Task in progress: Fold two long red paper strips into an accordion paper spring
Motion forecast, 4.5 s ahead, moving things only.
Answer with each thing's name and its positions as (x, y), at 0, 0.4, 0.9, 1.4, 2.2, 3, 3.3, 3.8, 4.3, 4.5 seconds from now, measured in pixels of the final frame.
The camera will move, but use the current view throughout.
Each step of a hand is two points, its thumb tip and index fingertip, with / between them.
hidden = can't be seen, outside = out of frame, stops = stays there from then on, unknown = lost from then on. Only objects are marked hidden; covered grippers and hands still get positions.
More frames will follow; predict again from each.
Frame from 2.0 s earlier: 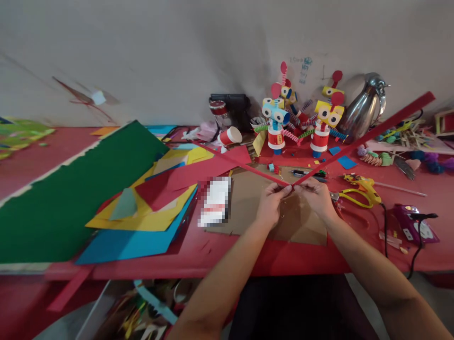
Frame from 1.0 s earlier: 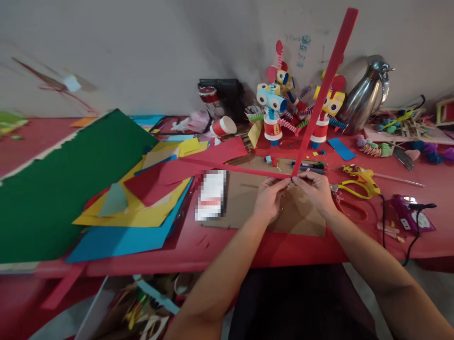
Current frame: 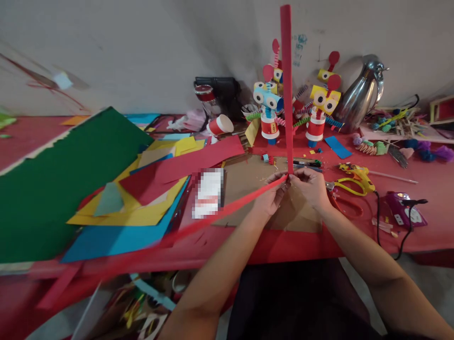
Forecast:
joined red paper strips: (289, 176) (287, 176) (288, 175) (285, 176) (280, 176) (282, 177) (284, 177) (286, 175) stops
right hand: (289, 176)/(289, 179) (286, 179)/(281, 179) (287, 177)/(284, 180) (287, 177)/(287, 180) (299, 166)/(298, 177) (345, 147)/(342, 149) (289, 174)/(288, 169) (286, 178)/(285, 180) (287, 179)/(286, 181) (290, 177)/(288, 179)

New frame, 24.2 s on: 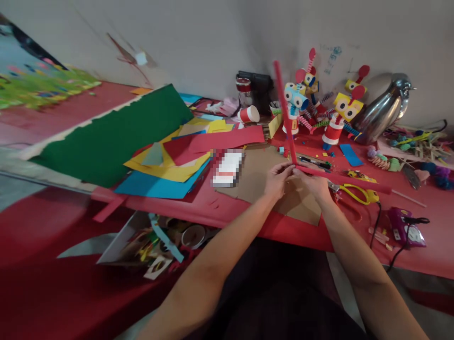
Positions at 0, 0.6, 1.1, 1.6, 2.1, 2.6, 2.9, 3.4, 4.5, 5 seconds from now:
right hand: (295, 169)/(292, 167) (298, 169)/(296, 170) (295, 170)/(295, 170) (297, 170)/(299, 172) (306, 162)/(303, 163) (297, 169)/(295, 167) stops

